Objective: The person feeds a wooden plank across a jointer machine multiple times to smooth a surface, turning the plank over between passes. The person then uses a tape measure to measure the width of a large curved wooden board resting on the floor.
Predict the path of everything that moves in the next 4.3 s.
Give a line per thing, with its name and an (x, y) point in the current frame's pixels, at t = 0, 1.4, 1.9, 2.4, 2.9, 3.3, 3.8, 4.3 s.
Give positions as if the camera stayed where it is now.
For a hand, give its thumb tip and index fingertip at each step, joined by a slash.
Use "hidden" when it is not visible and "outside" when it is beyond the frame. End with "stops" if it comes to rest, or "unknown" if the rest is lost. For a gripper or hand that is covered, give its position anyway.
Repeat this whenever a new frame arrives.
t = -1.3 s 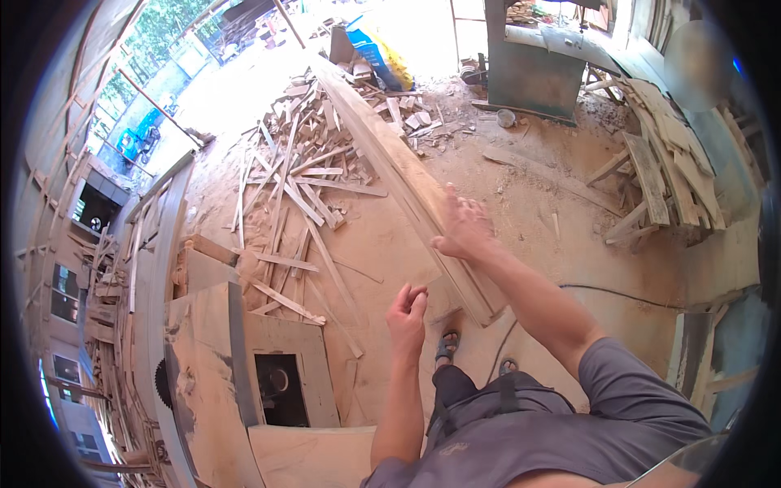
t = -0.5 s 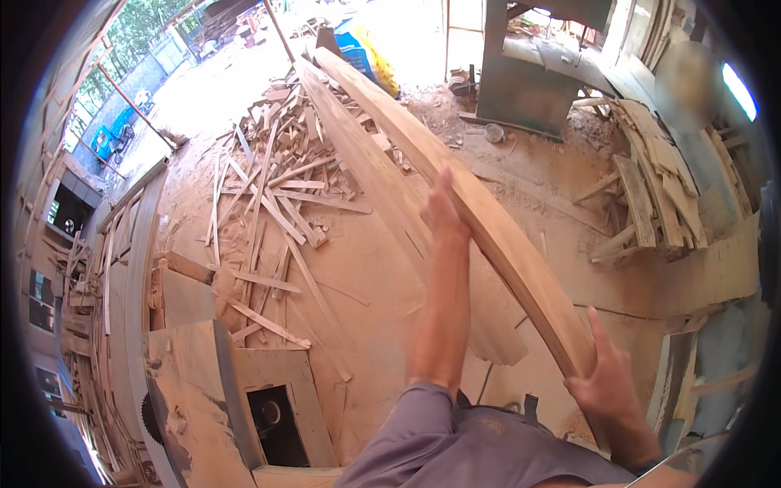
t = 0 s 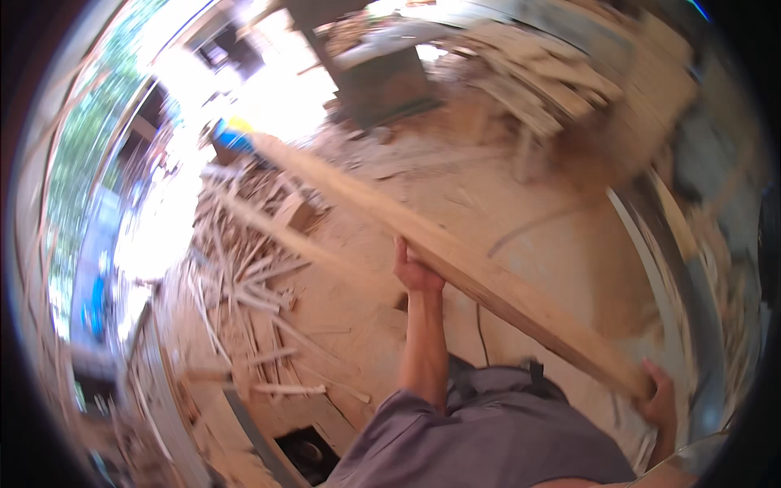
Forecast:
long light wooden plank: (439, 244) (690, 422) (690, 429) (703, 436) hidden (699, 448) (701, 438) (702, 434)
left hand: (394, 242)/(413, 224) (693, 384)/(686, 383) (693, 443)/(685, 443) (703, 430)/(702, 422) (708, 431)/(706, 425) (708, 426)/(707, 420) (708, 416)/(707, 410) (710, 411)/(708, 404)

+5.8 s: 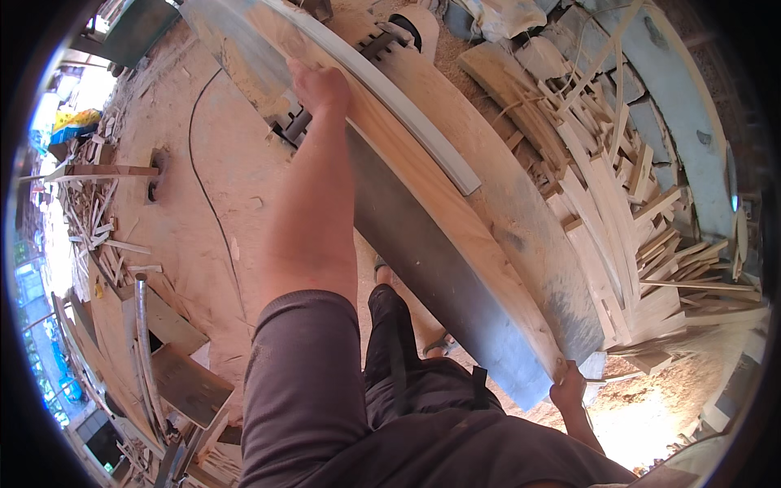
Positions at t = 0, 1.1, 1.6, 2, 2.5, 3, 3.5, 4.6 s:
long light wooden plank: (421, 179) (369, 120) (454, 209) (501, 268) (483, 255) (476, 242) (465, 230) (433, 187)
left hand: (317, 69)/(302, 64) (274, 27)/(264, 23) (374, 120)/(341, 102) (442, 204)/(410, 185) (431, 193)/(398, 170) (415, 173)/(385, 155) (398, 155)/(367, 138) (338, 88)/(318, 79)
right hand: (560, 382)/(565, 365) (535, 349)/(544, 325) (570, 401)/(577, 389) (583, 410)/(587, 407) (583, 404)/(586, 403) (582, 403)/(585, 399) (580, 398)/(583, 395) (570, 386)/(575, 374)

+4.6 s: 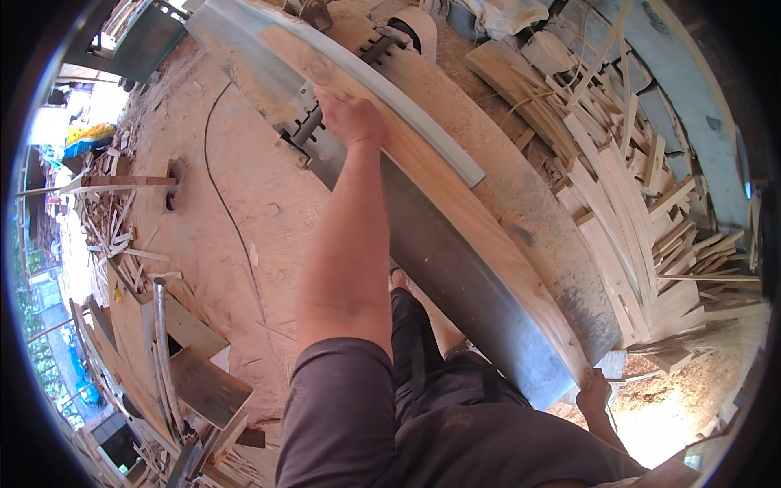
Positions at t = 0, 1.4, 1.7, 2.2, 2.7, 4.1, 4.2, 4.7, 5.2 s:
long light wooden plank: (439, 185) (370, 121) (360, 110) (434, 167) (436, 188) (382, 127) (371, 120) (352, 102) (346, 100)
left hand: (341, 94)/(322, 86) (276, 41)/(268, 43) (268, 39)/(258, 39) (361, 102)/(337, 96) (367, 121)/(341, 110) (287, 45)/(282, 48) (281, 42)/(273, 44) (268, 31)/(265, 32) (316, 65)/(292, 68)
right hand: (587, 385)/(592, 373) (558, 340)/(567, 325) (548, 335)/(560, 312) (610, 409)/(620, 408) (607, 393)/(602, 395) (588, 356)/(578, 358) (585, 350)/(576, 352) (567, 321)/(557, 324) (518, 279)/(518, 278)

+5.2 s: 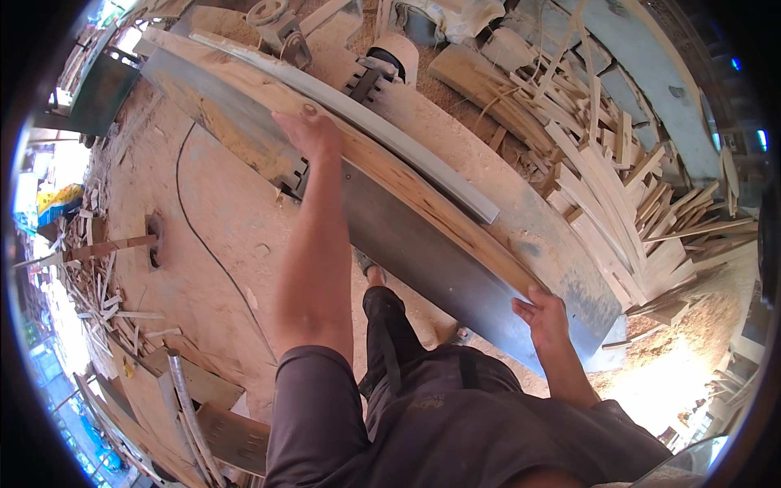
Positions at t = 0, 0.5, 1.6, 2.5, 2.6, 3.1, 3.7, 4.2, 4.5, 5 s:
long light wooden plank: (348, 146) (340, 140) (285, 107) (289, 105) (283, 98) (259, 86) (237, 66) (202, 95) (254, 165) (380, 302)
left hand: (304, 109)/(276, 113) (284, 102)/(265, 105) (262, 88)/(241, 95) (287, 90)/(267, 98) (282, 87)/(261, 97) (259, 75)/(232, 88) (261, 68)/(233, 75) (264, 114)/(221, 111) (320, 249)/(312, 223) (477, 381)/(466, 359)
right hand: (532, 288)/(529, 286) (522, 294)/(523, 276) (427, 225)/(407, 210) (347, 182)/(340, 170) (340, 176)/(335, 166) (310, 159)/(308, 150) (294, 124)/(285, 118) (306, 190)/(285, 136) (427, 332)/(415, 262) (515, 399)/(477, 385)

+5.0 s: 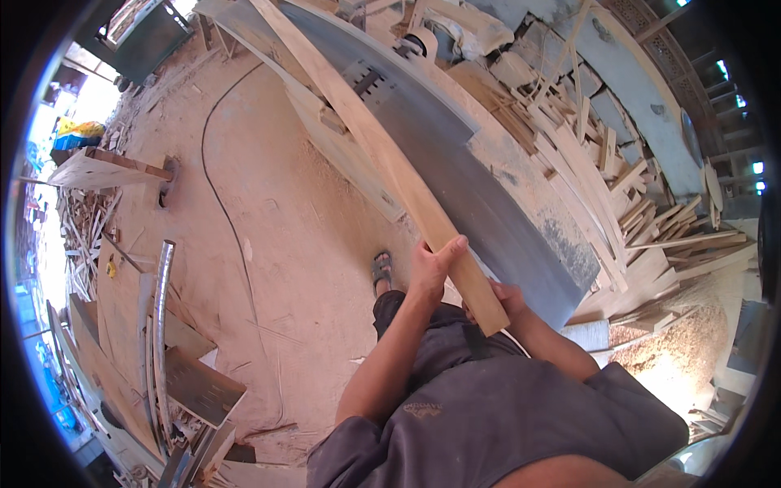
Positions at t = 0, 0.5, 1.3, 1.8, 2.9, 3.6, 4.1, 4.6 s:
long light wooden plank: (388, 165) (361, 125) (402, 147) (440, 191) (488, 235) (491, 218) (474, 200) (462, 185)
left hand: (463, 239)/(453, 235) (428, 202)/(408, 188) (476, 239)/(435, 220) (435, 169)/(429, 170) (540, 319)/(547, 311) (441, 140)/(417, 128) (417, 124)/(401, 110) (410, 115)/(393, 102)
right hand: (500, 288)/(462, 283) (499, 291)/(461, 286) (503, 263)/(494, 262) (561, 357)/(547, 346) (569, 382)/(575, 364) (573, 354)/(580, 344) (573, 338)/(577, 331) (575, 329)/(577, 324)

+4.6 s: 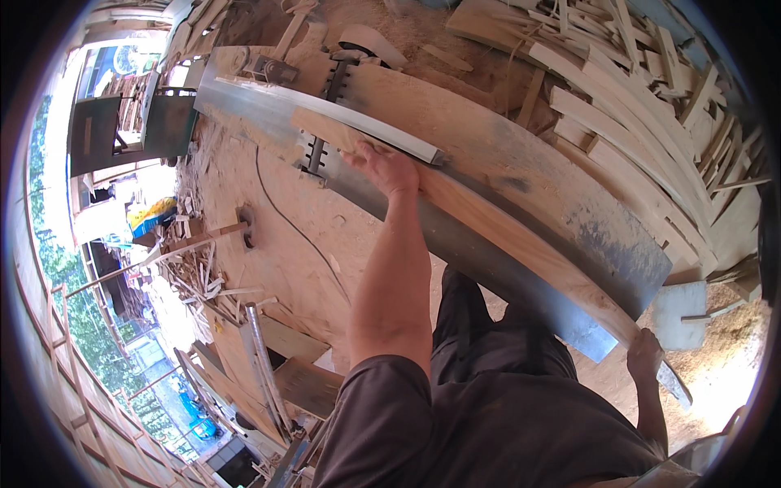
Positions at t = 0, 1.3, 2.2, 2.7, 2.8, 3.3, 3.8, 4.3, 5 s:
long light wooden plank: (464, 207) (436, 175) (392, 149) (367, 138) (360, 137) (355, 132) (450, 172) (499, 199) (481, 186)
left hand: (377, 148)/(356, 140) (338, 121)/(326, 111) (303, 105)/(292, 96) (284, 96)/(273, 91) (278, 96)/(271, 90) (276, 93)/(262, 87) (368, 131)/(335, 139) (423, 159)/(384, 159) (404, 148)/(370, 149)
right hand: (638, 341)/(642, 333) (627, 317)/(634, 305) (598, 301)/(609, 279) (573, 283)/(584, 255) (566, 277)/(578, 249) (554, 273)/(569, 244) (637, 330)/(649, 312) (657, 342)/(665, 332) (654, 339)/(662, 324)

